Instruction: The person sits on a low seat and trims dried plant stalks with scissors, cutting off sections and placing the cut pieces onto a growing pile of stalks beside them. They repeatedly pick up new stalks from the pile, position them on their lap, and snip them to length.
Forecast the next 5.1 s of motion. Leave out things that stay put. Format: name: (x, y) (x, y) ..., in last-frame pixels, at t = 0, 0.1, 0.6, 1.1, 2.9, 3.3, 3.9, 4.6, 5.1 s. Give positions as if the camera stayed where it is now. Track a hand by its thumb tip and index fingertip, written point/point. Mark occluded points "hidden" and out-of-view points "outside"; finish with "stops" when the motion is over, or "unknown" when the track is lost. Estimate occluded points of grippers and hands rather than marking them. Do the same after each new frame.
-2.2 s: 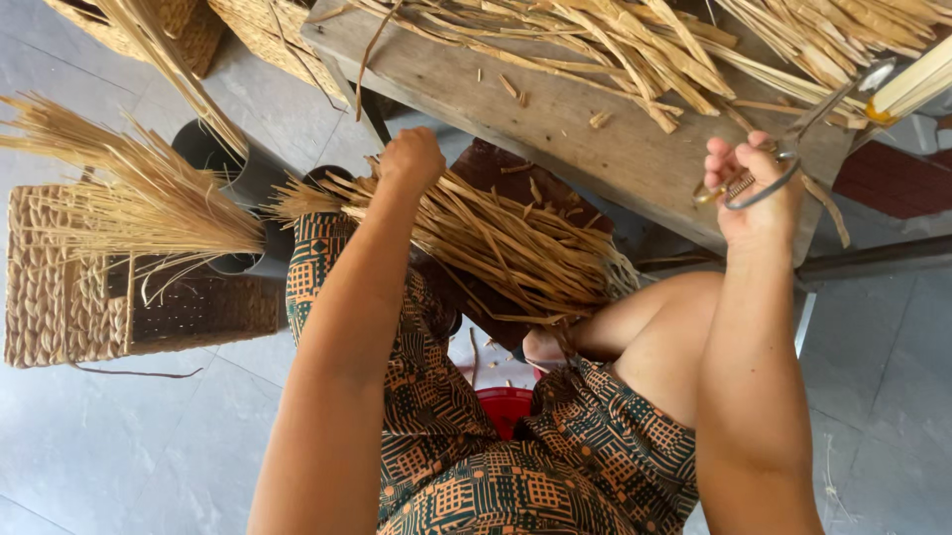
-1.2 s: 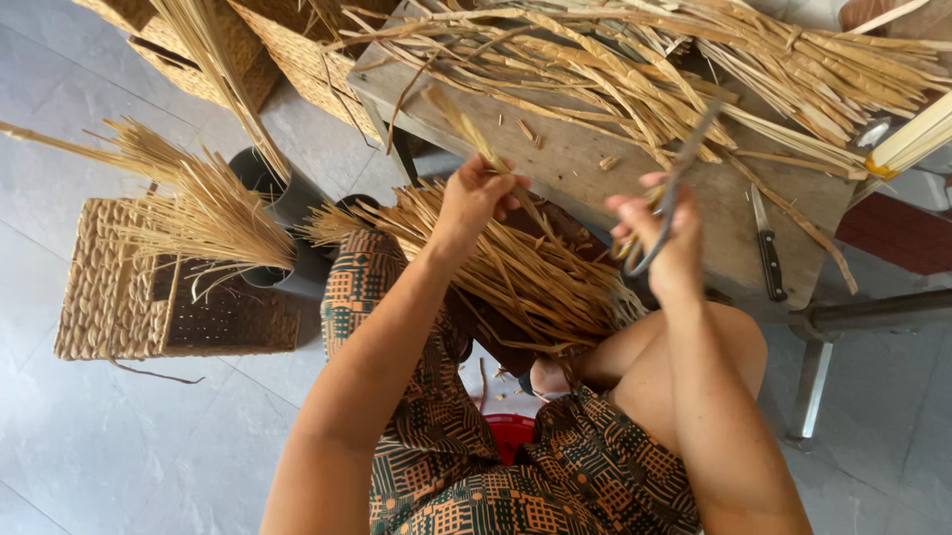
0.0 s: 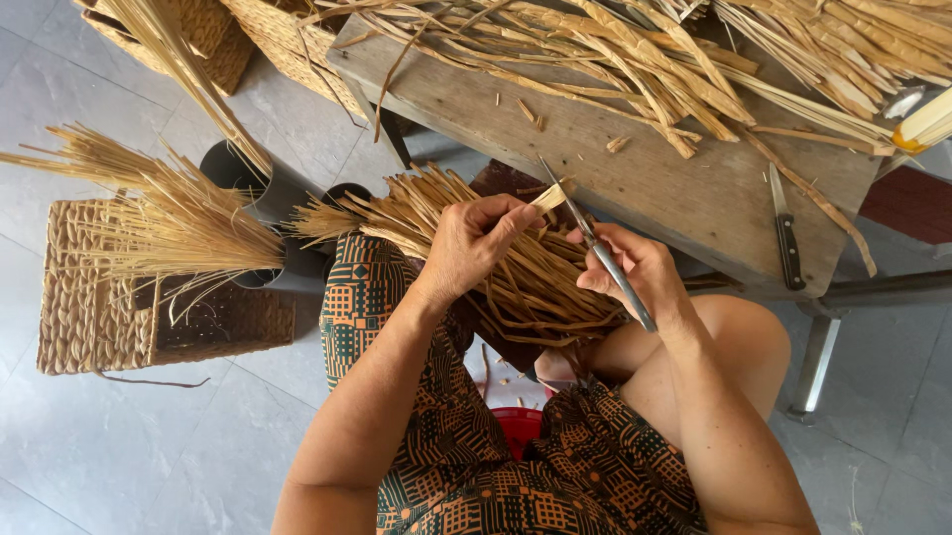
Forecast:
metal scissors: (592, 242) (592, 242) (535, 258) (525, 306) (886, 193) (826, 147) (735, 177) (594, 209) (561, 232)
dried stalk with pale flat end: (513, 220) (515, 219) (383, 177) (536, 242) (672, 192) hidden hidden hidden hidden
long golden dried stalk: hidden hidden hidden hidden hidden hidden hidden (498, 158) (480, 191)
left hand: (530, 209)/(538, 214) (527, 207)/(535, 215) (328, 148)/(349, 146) (508, 203)/(530, 212) (491, 220)/(499, 207) (478, 31)/(456, 4) (491, 203)/(465, 199) (496, 176)/(512, 179) (474, 163)/(494, 155)
right hand: (578, 279)/(572, 239) (577, 275)/(575, 241) (533, 278)/(539, 244) (540, 275)/(542, 264) (823, 188)/(873, 171) (770, 139)/(805, 135) (700, 183)/(710, 169) (563, 233)/(574, 198) (543, 266)/(549, 227)

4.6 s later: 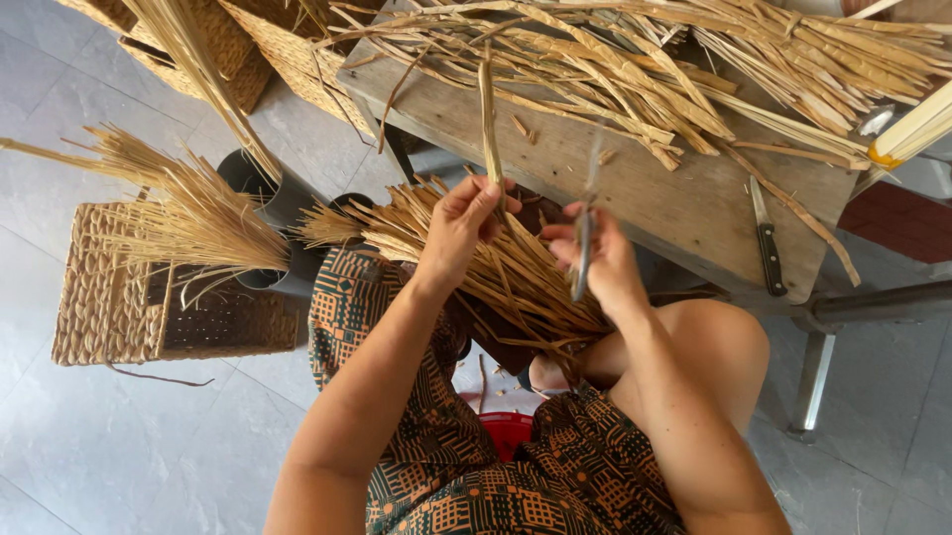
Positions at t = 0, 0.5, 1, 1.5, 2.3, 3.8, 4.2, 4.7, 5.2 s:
metal scissors: (586, 220) (555, 243) (568, 251) (571, 250) (566, 277) (585, 236) (591, 245) (699, 205) (805, 167)
long golden dried stalk: (494, 171) (475, 199) (497, 216) (498, 218) (477, 339) (476, 226) (541, 268) (632, 219) hidden
left hand: (492, 187)/(507, 190) (469, 172)/(488, 166) (511, 210)/(511, 211) (510, 211)/(511, 214) (414, 169)/(424, 185) (489, 225)/(487, 203) (559, 278)/(563, 205) (520, 233)/(529, 212) unknown
right hand: (556, 243)/(567, 210) (538, 275)/(544, 238) (551, 283)/(556, 239) (555, 275)/(557, 255) (554, 264)/(565, 247) (554, 259)/(570, 232) (551, 271)/(571, 233) unknown

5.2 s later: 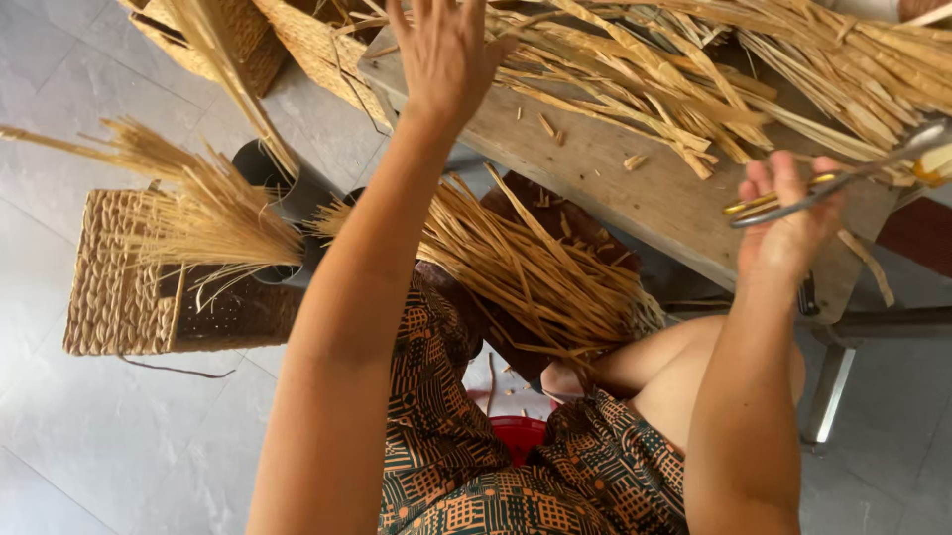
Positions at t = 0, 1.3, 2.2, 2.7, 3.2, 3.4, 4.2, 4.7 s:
metal scissors: (840, 178) (581, 241) (592, 252) (583, 248) (581, 250) (582, 253) (601, 256) (581, 261)
dried stalk with brown tip: hidden (549, 211) (553, 226) (544, 231) (553, 237) (554, 249) (557, 251) (545, 262)
right hand: (792, 169)/(829, 166) (550, 275)/(564, 245) (563, 280)/(590, 232) (556, 280)/(587, 234) (550, 281)/(584, 235) (556, 285)/(585, 238) (565, 277)/(592, 236) (553, 291)/(587, 244)

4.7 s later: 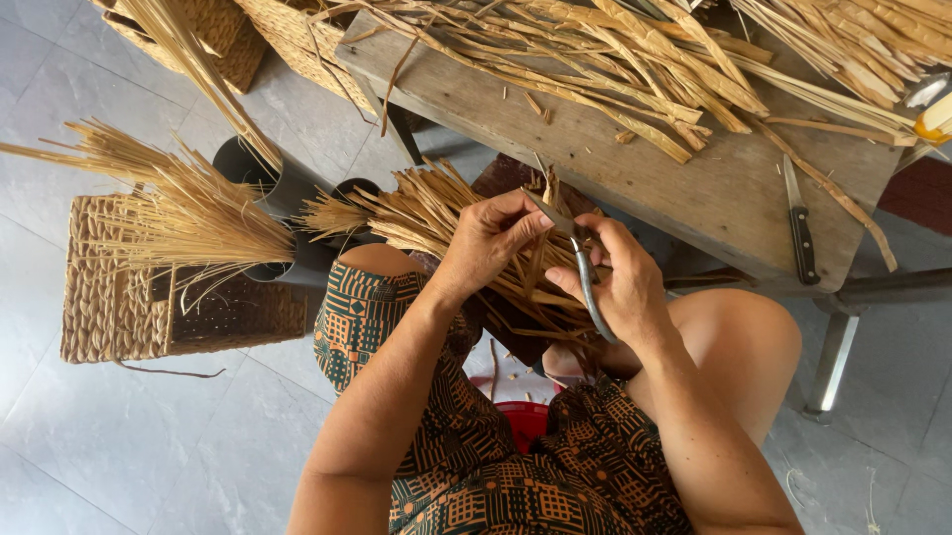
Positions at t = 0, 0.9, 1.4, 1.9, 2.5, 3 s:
metal scissors: (576, 242) (573, 241) (580, 237) (576, 225) (464, 357) (577, 248)
dried stalk with brown tip: (538, 245) (530, 251) (531, 242) (455, 274) (480, 266) (452, 261)
left hand: (548, 219)/(550, 223) (544, 215)/(544, 216) (517, 190)/(527, 195) (325, 146)/(346, 142) (508, 196)/(525, 186) (481, 187)/(499, 185)
right hand: (548, 274)/(581, 224) (546, 268)/(578, 223) (548, 269)/(562, 228) (577, 252)/(588, 213) (477, 360)/(461, 332) (555, 263)/(556, 236)

